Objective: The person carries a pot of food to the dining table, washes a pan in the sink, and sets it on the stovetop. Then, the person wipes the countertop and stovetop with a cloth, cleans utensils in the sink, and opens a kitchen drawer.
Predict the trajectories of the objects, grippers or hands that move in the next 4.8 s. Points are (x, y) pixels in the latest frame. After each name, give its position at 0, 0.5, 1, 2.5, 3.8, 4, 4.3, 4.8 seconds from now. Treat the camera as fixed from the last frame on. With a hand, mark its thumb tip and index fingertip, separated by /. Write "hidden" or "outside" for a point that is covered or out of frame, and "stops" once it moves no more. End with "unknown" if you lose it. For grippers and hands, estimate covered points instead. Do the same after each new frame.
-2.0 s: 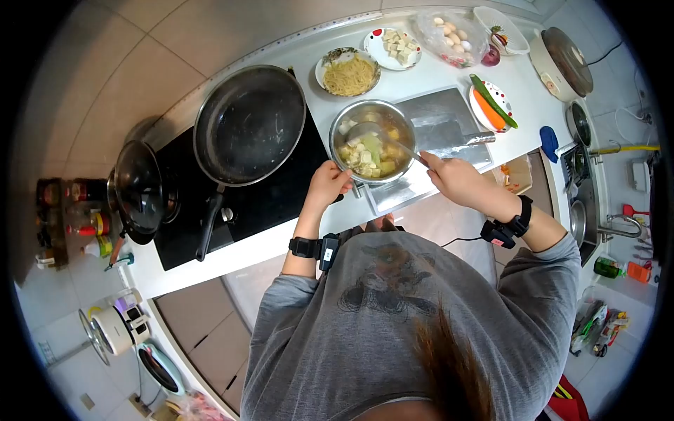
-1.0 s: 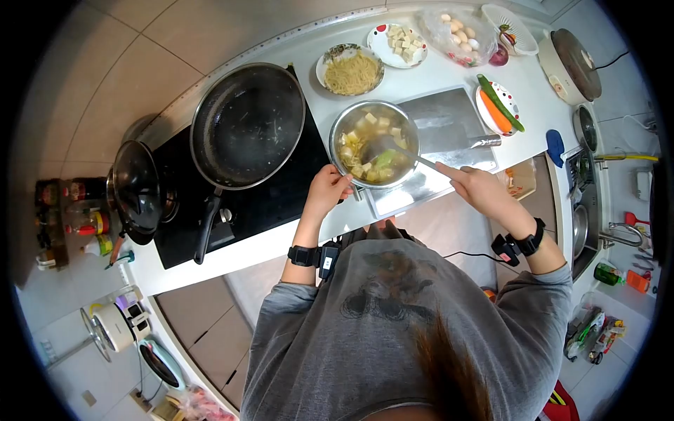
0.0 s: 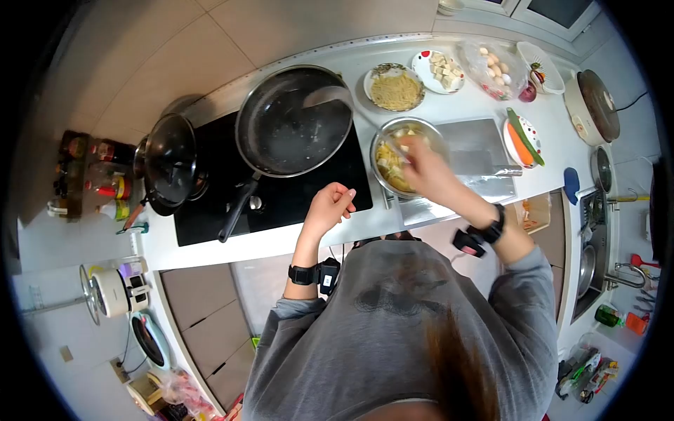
steel pot of tofu soup: (405, 158) (405, 158) (412, 158) outside outside outside outside outside
metal ladle with red-trimmed handle: (363, 116) (302, 138) (308, 147) hidden hidden hidden hidden hidden
left hand: (352, 189)/(348, 196) (316, 193)/(317, 200) (377, 183)/(376, 177) outside/(448, 418) outside outside outside outside
right hand: (406, 160)/(402, 139) (323, 163)/(321, 151) (451, 143)/(452, 136) outside outside outside outside outside

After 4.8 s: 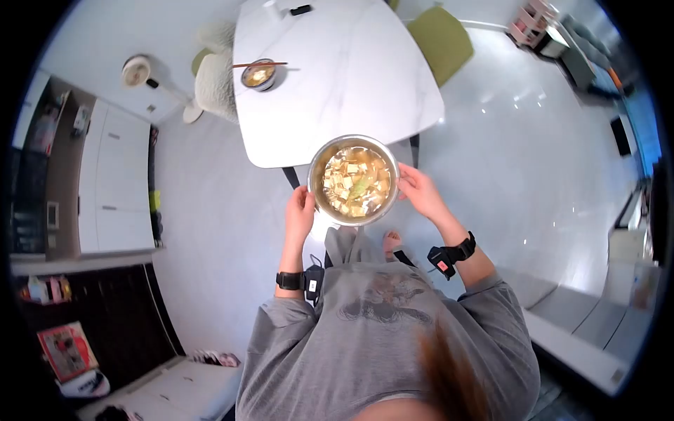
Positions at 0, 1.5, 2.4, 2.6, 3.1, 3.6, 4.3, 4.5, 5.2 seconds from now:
steel pot of tofu soup: (354, 180) (198, 141) (198, 141) (198, 141) (198, 141) (198, 141) (198, 141) (198, 141) (186, 111)
patterned bowl of noodles: (259, 75) (266, 81) (278, 75) (282, 73) (285, 72) (285, 67) (281, 62) stops
pair of brown chopsticks: (260, 64) (266, 71) (279, 65) (284, 63) (289, 62) (280, 61) (275, 57) stops
left hand: (312, 190)/(312, 187) (256, 99)/(251, 102) (260, 90)/(258, 90) (261, 92)/(260, 91) (249, 95)/(247, 93) (224, 113)/(222, 113) (191, 146)/(189, 146) (196, 173)/(197, 176) (197, 136)/(201, 137)
right hand: (399, 176)/(393, 161) (280, 70)/(282, 72) (295, 70)/(299, 72) (302, 69)/(304, 71) (303, 71)/(307, 70) (293, 69)/(297, 67) (288, 61)/(287, 52) (248, 116)/(254, 113) (227, 107)/(229, 105)

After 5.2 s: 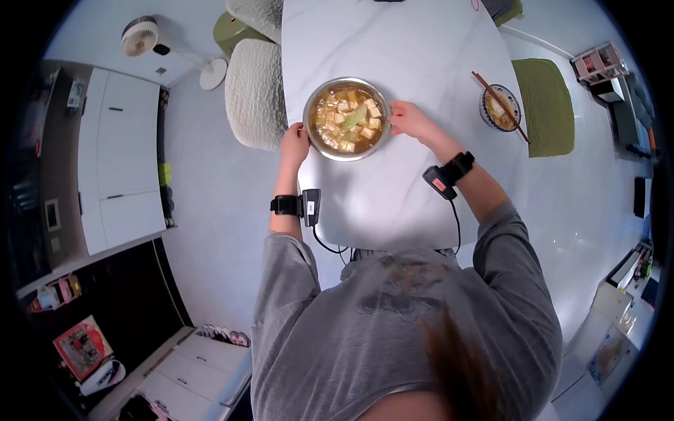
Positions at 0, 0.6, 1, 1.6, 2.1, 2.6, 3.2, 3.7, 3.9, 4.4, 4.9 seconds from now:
steel pot of tofu soup: (347, 119) (352, 98) (352, 98) (352, 98) (352, 98) (352, 98) hidden hidden hidden hidden hidden
left hand: (304, 125)/(306, 124) (294, 118)/(292, 114) (309, 231)/(306, 225) (334, 397)/(335, 392) outside outside outside outside outside outside outside
right hand: (387, 115)/(384, 106) (386, 93)/(388, 88) (386, 170)/(379, 169) (316, 380)/(316, 377) outside outside outside outside outside outside outside

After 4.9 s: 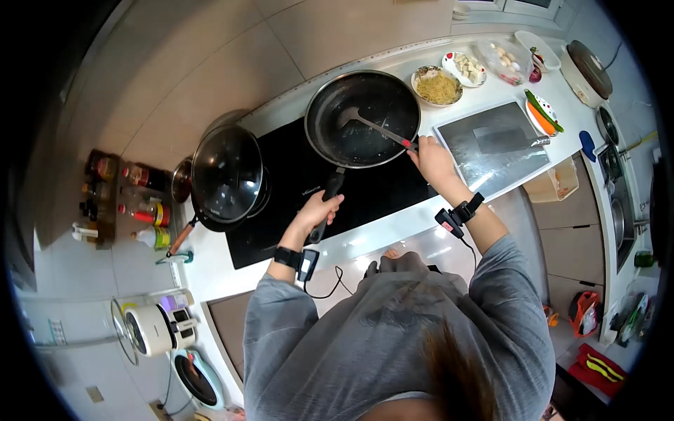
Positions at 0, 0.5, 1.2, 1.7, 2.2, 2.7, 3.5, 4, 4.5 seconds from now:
metal ladle with red-trimmed handle: (382, 129) (464, 134) (635, 271) (645, 257) (634, 252) (634, 253) (632, 244) (629, 245) (635, 250)
black frying pan: (362, 119) (395, 113) (602, 206) (630, 196) (632, 182) (630, 175) (631, 173) (632, 176) (635, 188)
left hand: (341, 191)/(337, 196) (379, 213)/(371, 213) (550, 264)/(547, 259) (600, 222)/(597, 219) (611, 211)/(609, 208) (612, 204)/(609, 203) (611, 197)/(609, 191) (611, 194)/(610, 188) (615, 205)/(613, 199)
right hand: (412, 147)/(425, 143) (466, 171)/(477, 178) (599, 270)/(593, 273) (621, 277)/(617, 279) (618, 267)/(617, 264) (617, 272)/(617, 269) (613, 267)/(615, 263) (609, 268)/(610, 267) (622, 254)/(620, 259)

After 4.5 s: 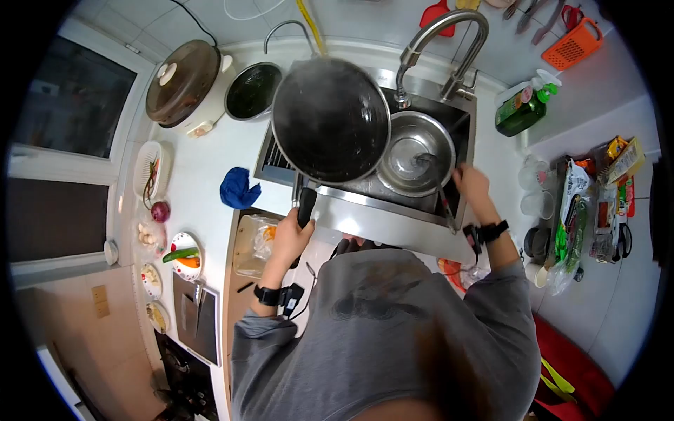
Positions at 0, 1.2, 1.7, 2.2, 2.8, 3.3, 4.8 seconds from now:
black frying pan: (331, 120) (390, 160) (373, 158) (373, 165) (375, 162) stops
gray dishcloth: (321, 157) (321, 157) (321, 158) (317, 133) (399, 153) (342, 177) (411, 183)
left hand: (311, 218)/(302, 214) (359, 236)/(357, 234) (350, 231)/(346, 227) (338, 231)/(341, 224) (334, 231)/(323, 228) (330, 236)/(320, 224) (337, 232)/(323, 233)
right hand: (451, 176)/(459, 178) (463, 89)/(472, 104) (324, 153)/(329, 153) (336, 123)/(338, 120) (395, 153)/(393, 145) (348, 182)/(338, 178) (422, 195)/(412, 195)

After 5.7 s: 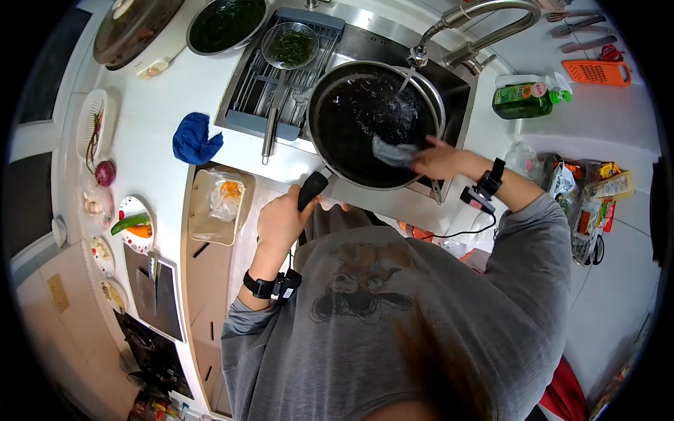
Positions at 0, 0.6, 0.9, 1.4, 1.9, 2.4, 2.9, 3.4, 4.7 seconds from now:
gray dishcloth: (394, 153) (395, 134) (380, 99) (319, 124) (400, 110) (333, 141) (413, 121) (390, 171) (394, 166)
right hand: (414, 167)/(414, 166) (419, 139)/(419, 133) (392, 109)/(393, 91) (322, 146)/(311, 124) (384, 132)/(391, 115) (330, 155)/(325, 145) (415, 141)/(415, 132) (397, 176)/(386, 175) (391, 172)/(392, 175)

